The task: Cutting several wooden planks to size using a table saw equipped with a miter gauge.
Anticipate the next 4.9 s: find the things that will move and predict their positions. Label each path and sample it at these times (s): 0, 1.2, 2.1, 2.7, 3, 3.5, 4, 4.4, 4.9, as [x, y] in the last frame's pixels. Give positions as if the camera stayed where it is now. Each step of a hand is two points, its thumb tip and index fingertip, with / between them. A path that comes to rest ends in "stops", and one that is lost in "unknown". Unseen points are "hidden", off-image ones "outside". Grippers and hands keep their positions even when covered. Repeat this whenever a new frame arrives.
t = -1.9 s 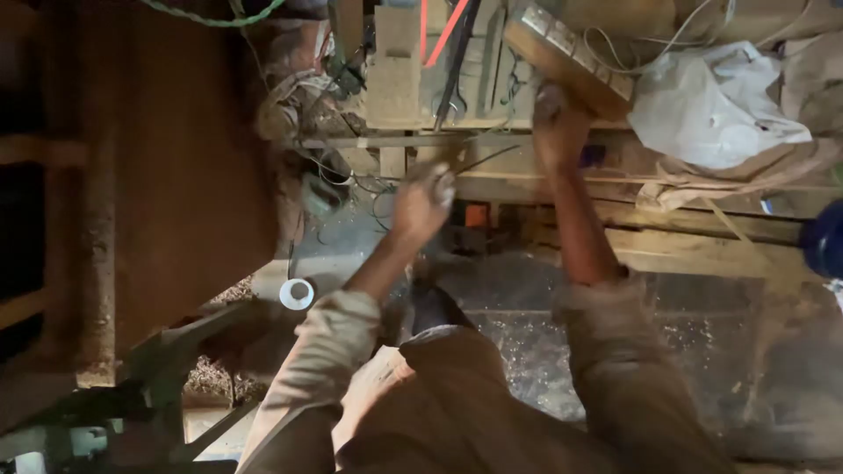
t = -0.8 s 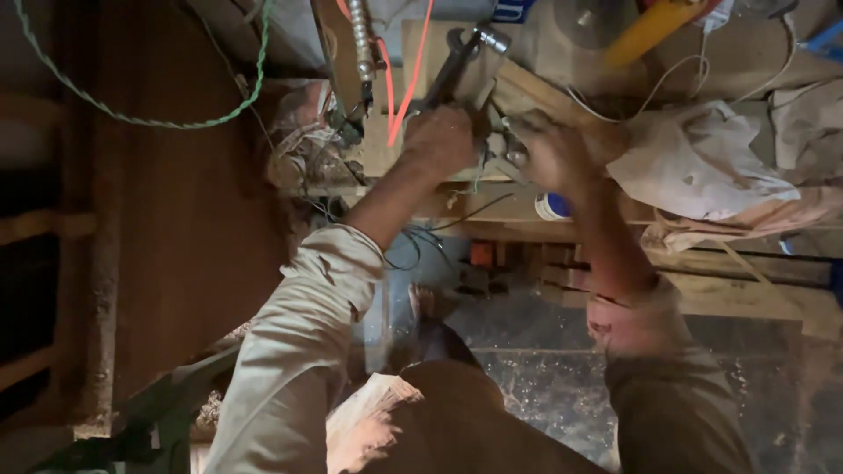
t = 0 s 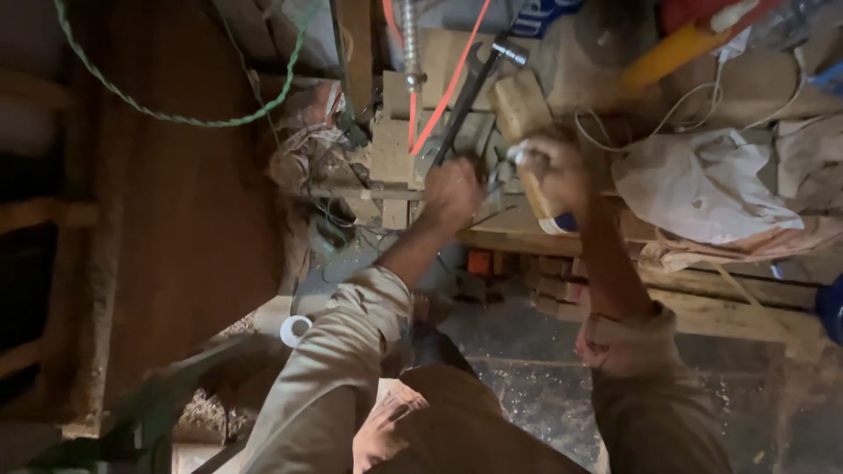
green miter gauge: [482, 165] [432, 285] outside outside outside outside outside outside outside
left hand: [485, 182]/[470, 173] [406, 295]/[400, 298] outside outside outside outside outside outside outside
right hand: [523, 157]/[520, 151] [526, 210]/[545, 179] outside outside outside outside outside outside outside

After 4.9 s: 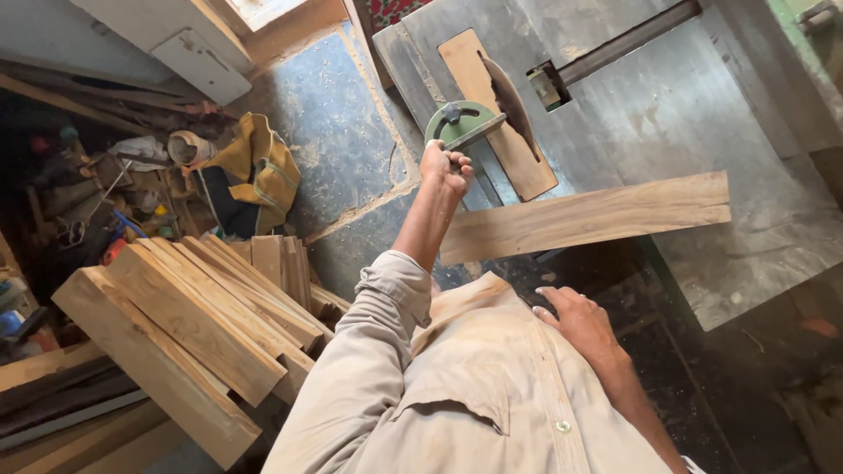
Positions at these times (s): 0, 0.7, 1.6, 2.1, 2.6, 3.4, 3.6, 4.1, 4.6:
green miter gauge: [461, 126] [467, 136] [492, 178] [494, 184] [491, 179] [482, 164] stops
wooden plank: [586, 219] [582, 225] [477, 241] [464, 251] [450, 253] [437, 238] stops
left hand: [441, 141]/[448, 153] [471, 269]/[463, 219] [388, 314]/[362, 263] [381, 327]/[351, 278] [472, 224]/[455, 221] [462, 209]/[449, 209] [462, 212]/[449, 209] [461, 210]/[451, 200] [463, 204]/[452, 208]
right hand: [536, 309]/[542, 289] [518, 272]/[516, 260] [454, 242]/[465, 199] [467, 235]/[474, 203] [469, 225]/[474, 194] [473, 198]/[468, 173] stops

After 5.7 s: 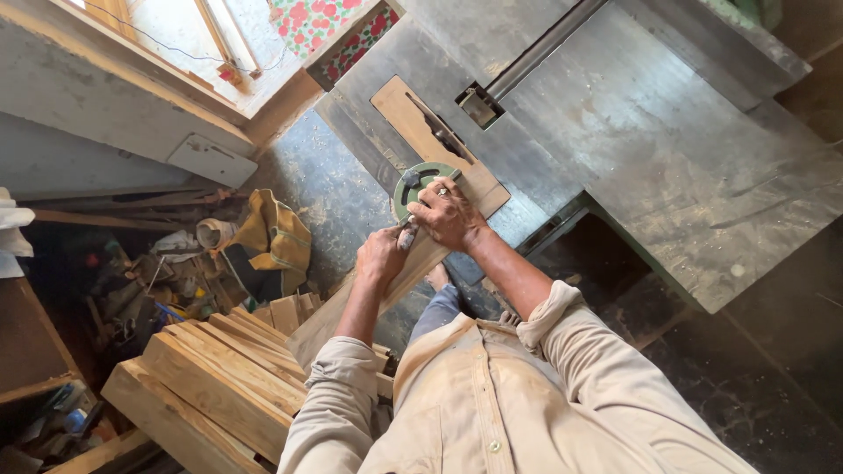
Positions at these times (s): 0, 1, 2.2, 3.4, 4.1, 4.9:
green miter gauge: [423, 188] [418, 183] [408, 170] [389, 148] [439, 212] [435, 213]
wooden plank: [402, 261] [394, 259] [383, 248] [363, 224] [424, 290] [421, 277]
left hand: [414, 226]/[408, 229] [406, 220]/[399, 229] [396, 209]/[391, 215] [379, 184]/[374, 195] [426, 258]/[420, 265] [386, 299]/[393, 285]
right hand: [414, 218]/[411, 207] [407, 210]/[404, 200] [397, 198]/[394, 188] [376, 175]/[373, 166] [437, 262]/[430, 248] [422, 276]/[419, 249]

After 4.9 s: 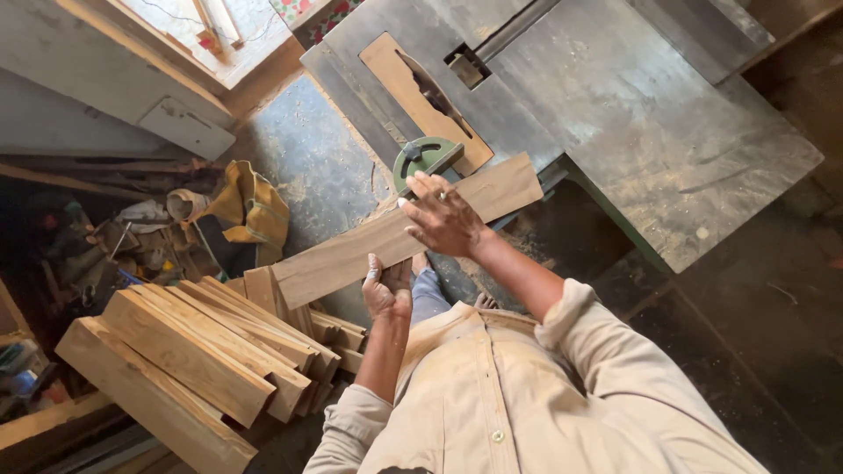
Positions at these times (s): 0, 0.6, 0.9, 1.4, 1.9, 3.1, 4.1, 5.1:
green miter gauge: [424, 163] [420, 155] [419, 156] [421, 155] [420, 153] [414, 144] [418, 149] [413, 143]
wooden plank: [406, 233] [399, 228] [397, 227] [398, 226] [400, 220] [392, 216] [393, 220] [391, 213]
left hand: [369, 257]/[377, 245] [383, 258]/[378, 268] [401, 204]/[390, 194] [409, 197]/[401, 198] [402, 196]/[395, 199] [399, 184]/[391, 195] [401, 191]/[394, 200] [396, 185]/[390, 194]
right hand: [408, 227]/[406, 200] [398, 204]/[399, 176] [399, 200]/[400, 175] [407, 197]/[405, 171] [403, 192]/[402, 169] [394, 182]/[398, 163] [399, 186]/[401, 165] [395, 178]/[397, 160]

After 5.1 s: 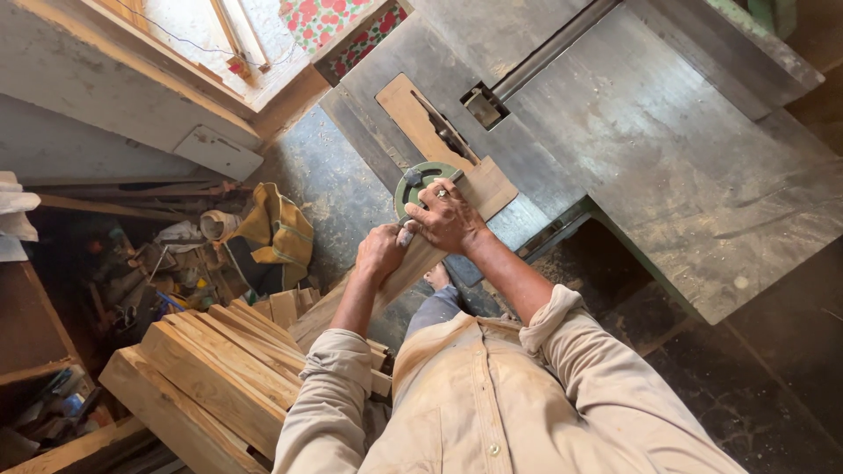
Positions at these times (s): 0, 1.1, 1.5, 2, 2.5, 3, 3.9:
green miter gauge: [425, 187] [425, 189] [423, 185] [422, 181] [419, 177] [414, 173] [406, 163]
wooden plank: [403, 257] [402, 258] [401, 255] [399, 251] [396, 246] [392, 240] [382, 229]
left hand: [409, 227]/[404, 234] [410, 230]/[403, 237] [408, 226]/[401, 233] [406, 220]/[400, 230] [404, 216]/[399, 227] [399, 212]/[394, 222] [392, 200]/[387, 209]
right hand: [407, 225]/[408, 206] [408, 227]/[408, 207] [406, 222]/[406, 205] [403, 218]/[403, 201] [401, 214]/[401, 198] [396, 207]/[396, 191] [388, 195]/[387, 180]

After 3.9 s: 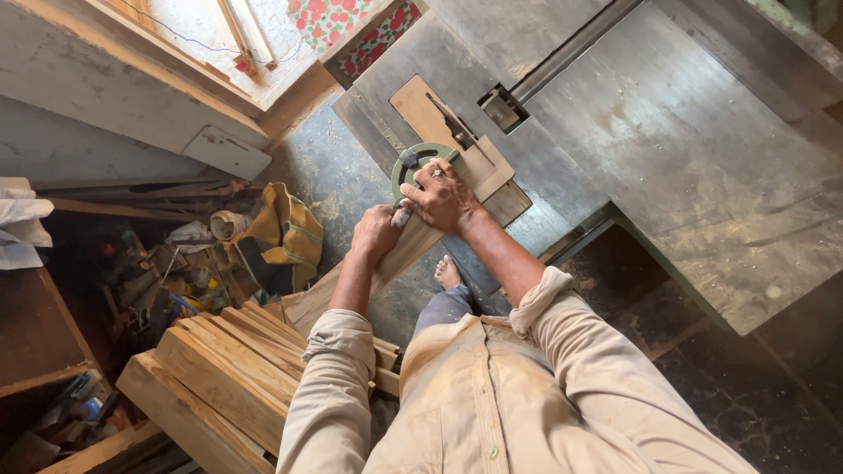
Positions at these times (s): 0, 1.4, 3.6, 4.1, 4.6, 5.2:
green miter gauge: [421, 169] [440, 195] [453, 207] stops
wooden plank: [398, 237] [405, 275] hidden hidden [492, 307] [351, 318]
left hand: [407, 207]/[401, 215] [427, 237]/[423, 242] [448, 387]/[444, 380] [467, 380]/[463, 376] [421, 416]/[370, 359] [378, 334]/[393, 344]
right hand: [404, 203]/[403, 187] [426, 236]/[421, 214] unknown

